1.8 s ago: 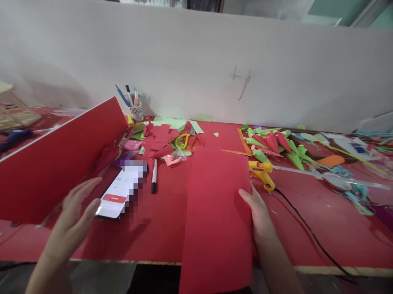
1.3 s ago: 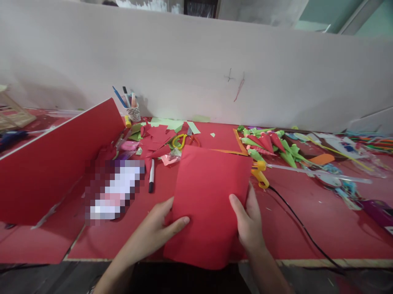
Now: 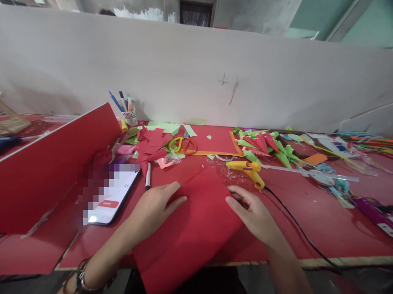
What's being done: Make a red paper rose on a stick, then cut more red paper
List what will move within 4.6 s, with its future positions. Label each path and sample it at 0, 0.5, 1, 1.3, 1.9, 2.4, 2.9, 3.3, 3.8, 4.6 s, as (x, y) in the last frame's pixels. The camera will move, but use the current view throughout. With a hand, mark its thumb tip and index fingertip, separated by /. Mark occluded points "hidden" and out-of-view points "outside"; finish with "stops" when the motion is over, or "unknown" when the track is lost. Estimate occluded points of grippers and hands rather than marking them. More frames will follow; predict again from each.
red paper sheet: (189, 227) (188, 232) (199, 204) (200, 209) (201, 211) (205, 210) (205, 212) (208, 215) (212, 209) outside
left hand: (183, 197)/(175, 203) (188, 189)/(184, 197) (176, 174)/(172, 182) (184, 177)/(188, 178) (187, 181)/(183, 194) (189, 184)/(186, 195) (191, 186)/(188, 197) (192, 186)/(189, 201) (193, 188)/(189, 194) (203, 266)/(198, 236)
right hand: (225, 196)/(222, 188) (220, 193)/(228, 206) (231, 189)/(225, 176) (230, 185)/(222, 183) (230, 186)/(220, 185) (231, 185)/(225, 192) (236, 182)/(241, 202) (238, 182)/(242, 202) (238, 182)/(237, 199) (286, 249)/(275, 261)

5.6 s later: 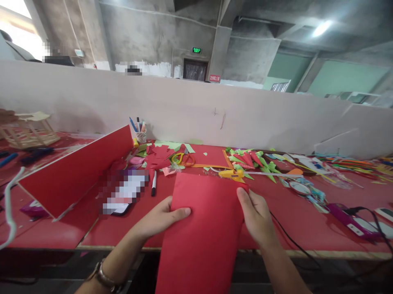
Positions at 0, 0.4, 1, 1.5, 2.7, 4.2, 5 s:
red paper sheet: (204, 235) (201, 225) (201, 218) (199, 217) (195, 210) (194, 195) (197, 184)
left hand: (191, 207)/(190, 204) (185, 206)/(185, 205) (187, 204)/(186, 204) (186, 198)/(187, 205) (183, 196)/(185, 202) (179, 198)/(182, 202) (181, 206)/(176, 224)
right hand: (238, 188)/(245, 207) (230, 185)/(237, 203) (228, 180)/(238, 197) (227, 186)/(231, 203) (220, 187)/(222, 206) (217, 194)/(223, 210) (216, 191)/(223, 208)

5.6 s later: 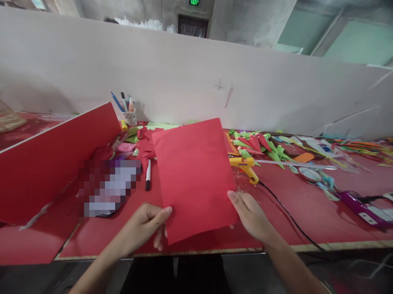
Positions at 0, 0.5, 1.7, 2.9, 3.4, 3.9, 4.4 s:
red paper sheet: (196, 180) (172, 250) (210, 257) (201, 263) (187, 255) (185, 247) (191, 255)
left hand: (170, 207)/(161, 243) (208, 222)/(205, 224) (158, 212)/(156, 227) (194, 225)/(180, 240) (176, 223)/(160, 236) (172, 217)/(159, 229) (191, 215)/(188, 223)
right hand: (228, 192)/(236, 211) (204, 226)/(218, 239) (232, 226)/(254, 234) (207, 222)/(207, 230) (229, 215)/(229, 224) (223, 215)/(222, 213) (198, 218)/(205, 223)

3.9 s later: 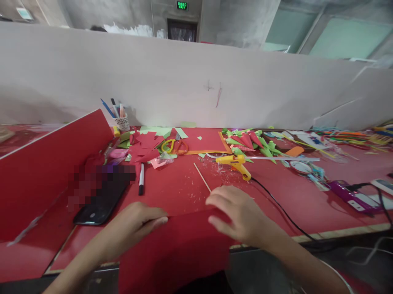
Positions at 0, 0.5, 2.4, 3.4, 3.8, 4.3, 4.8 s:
red paper sheet: (177, 249) (183, 257) (186, 242) (212, 235) (209, 232) (205, 233) (180, 228)
yellow hot glue gun: (236, 163) (236, 163) (236, 163) (236, 163) (236, 163) (240, 165) (256, 164)
left hand: (164, 220)/(152, 233) (182, 216)/(181, 225) (160, 210)/(154, 221) (169, 198)/(172, 178) (184, 195)/(185, 171) (181, 196)/(183, 174) (157, 193)/(159, 173)
right hand: (214, 214)/(214, 212) (190, 219)/(198, 224) (223, 202)/(221, 201) (231, 205)/(234, 215) (239, 182)/(239, 186) (246, 174)/(246, 173) (262, 176)/(263, 175)

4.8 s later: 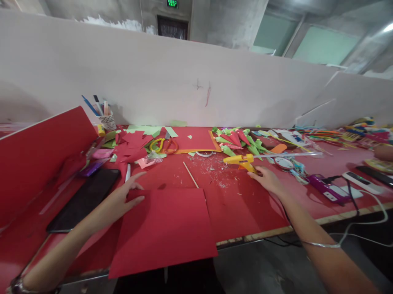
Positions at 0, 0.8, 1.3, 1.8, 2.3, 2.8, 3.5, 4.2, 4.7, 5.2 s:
red paper sheet: (167, 229) (168, 230) (170, 232) (166, 223) (158, 222) (158, 218) (179, 244) (177, 234) (174, 211) (189, 240)
thin wooden stick: (191, 175) (189, 172) (164, 149) (169, 147) stops
left hand: (143, 194)/(146, 173) (145, 204)/(150, 196) (142, 201)/(147, 188) (134, 192)/(135, 180) (136, 193)/(137, 184) (138, 197)/(133, 206) (162, 223)/(168, 217) (164, 209)/(168, 216) (117, 196)/(118, 205) (149, 206)/(159, 196)
right hand: (248, 172)/(250, 171) (198, 184)/(200, 189) (168, 151)/(171, 153) (165, 274)/(164, 228) (166, 271)/(169, 232) (176, 203)/(179, 214) (158, 236)/(174, 217) (162, 234)/(171, 219) (217, 173)/(217, 180) (218, 185)/(220, 194)

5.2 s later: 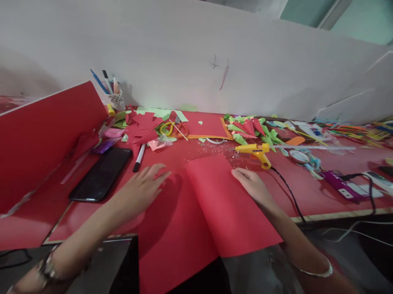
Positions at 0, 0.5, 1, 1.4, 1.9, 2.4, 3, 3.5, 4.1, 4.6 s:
red paper sheet: (200, 219) (199, 220) (198, 225) (198, 224) (194, 228) (196, 214) (199, 204) (200, 208) stops
left hand: (161, 185)/(170, 177) (180, 177)/(186, 171) (179, 177)/(187, 170) (179, 177)/(187, 169) (130, 167)/(126, 151) (124, 165)/(116, 149) (180, 208)/(186, 182) (189, 201)/(192, 181) (191, 201)/(196, 182) (191, 201)/(195, 182)
right hand: (231, 171)/(231, 180) (236, 183)/(241, 194) (235, 192)/(243, 205) (240, 197)/(250, 210) (245, 197)/(243, 200) (247, 178)/(247, 180) (245, 175)/(243, 174) (245, 193)/(246, 183) (246, 197)/(243, 190) (250, 203)/(244, 206)

